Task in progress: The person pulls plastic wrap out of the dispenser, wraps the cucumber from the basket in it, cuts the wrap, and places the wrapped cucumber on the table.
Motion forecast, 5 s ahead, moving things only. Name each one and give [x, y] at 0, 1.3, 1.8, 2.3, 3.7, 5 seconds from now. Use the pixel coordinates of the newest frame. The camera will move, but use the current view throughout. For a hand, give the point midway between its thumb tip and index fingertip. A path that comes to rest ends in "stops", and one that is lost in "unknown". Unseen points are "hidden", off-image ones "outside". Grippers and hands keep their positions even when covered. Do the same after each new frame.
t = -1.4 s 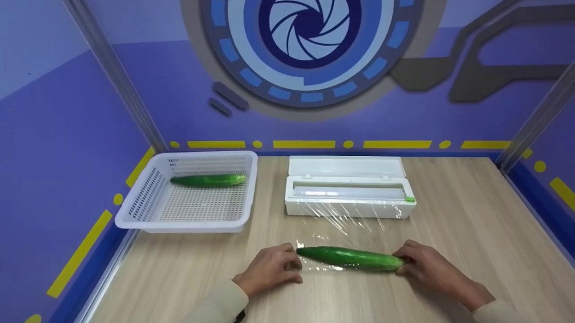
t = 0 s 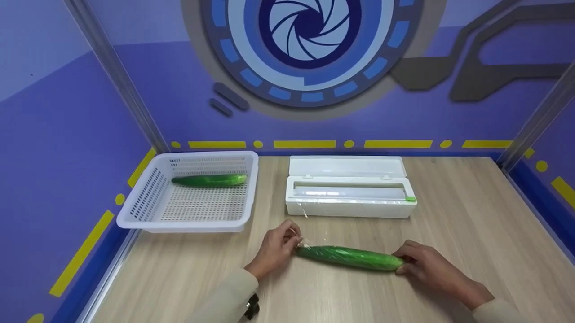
green cucumber: [350, 257] [351, 256] [352, 255] [350, 252] [347, 246] [348, 239]
clear plastic wrap sheet: [350, 235] [350, 233] [351, 233] [350, 231] [349, 227] [349, 222]
left hand: [303, 240] [309, 252] [309, 252] [310, 253] [305, 250] [307, 241]
right hand: [395, 268] [394, 265] [395, 260] [393, 263] [393, 255] [391, 248]

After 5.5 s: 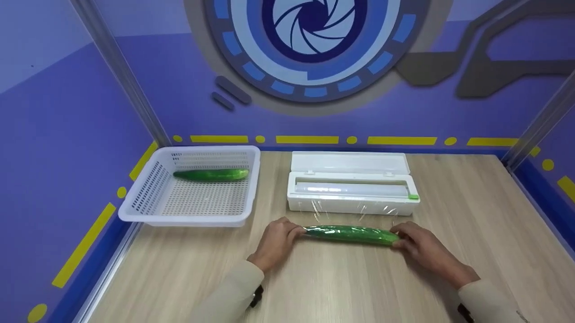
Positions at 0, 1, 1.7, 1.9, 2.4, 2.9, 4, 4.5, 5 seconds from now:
right hand: [392, 241] [391, 241] [394, 235] [394, 234] [394, 237] [395, 237] [409, 197] stops

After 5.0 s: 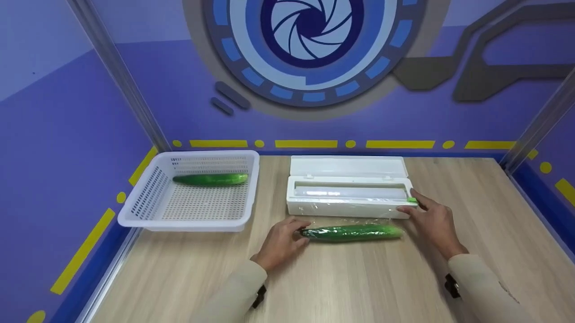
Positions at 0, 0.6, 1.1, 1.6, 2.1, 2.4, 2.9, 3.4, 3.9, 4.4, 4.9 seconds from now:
green cucumber: [351, 233] [372, 234] stops
clear plastic wrap sheet: [351, 221] [381, 223] stops
left hand: [313, 233] [335, 221] [368, 207] [389, 201] [401, 202] [405, 202] [408, 200] [411, 200] [412, 202] [407, 202] [401, 203]

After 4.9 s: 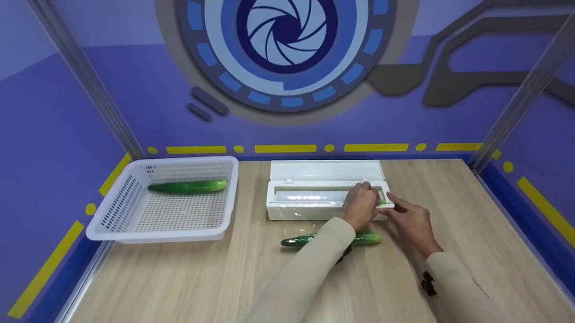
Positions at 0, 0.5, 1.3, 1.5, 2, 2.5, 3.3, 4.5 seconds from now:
clear plastic wrap sheet: [322, 224] [322, 224] [322, 224] [322, 224] [322, 224] [322, 224] [322, 224] [334, 222]
small green slide cutter: [381, 202] [370, 202] [336, 201] [336, 201] [335, 201] [329, 202] [276, 201] hidden
left hand: [379, 204] [367, 204] [336, 202] [340, 202] [340, 203] [335, 203] [282, 203] [290, 208]

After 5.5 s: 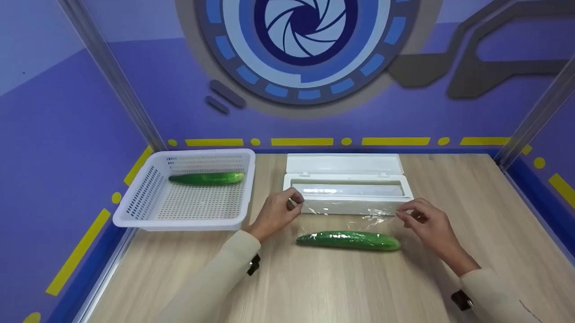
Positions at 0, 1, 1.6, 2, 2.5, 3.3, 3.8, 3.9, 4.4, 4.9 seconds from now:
left hand: [305, 207] [307, 215] [313, 229] [312, 225] [313, 229] [308, 227] [306, 228] stops
right hand: [400, 216] [390, 236] [391, 235] [392, 231] [390, 233] [391, 235] stops

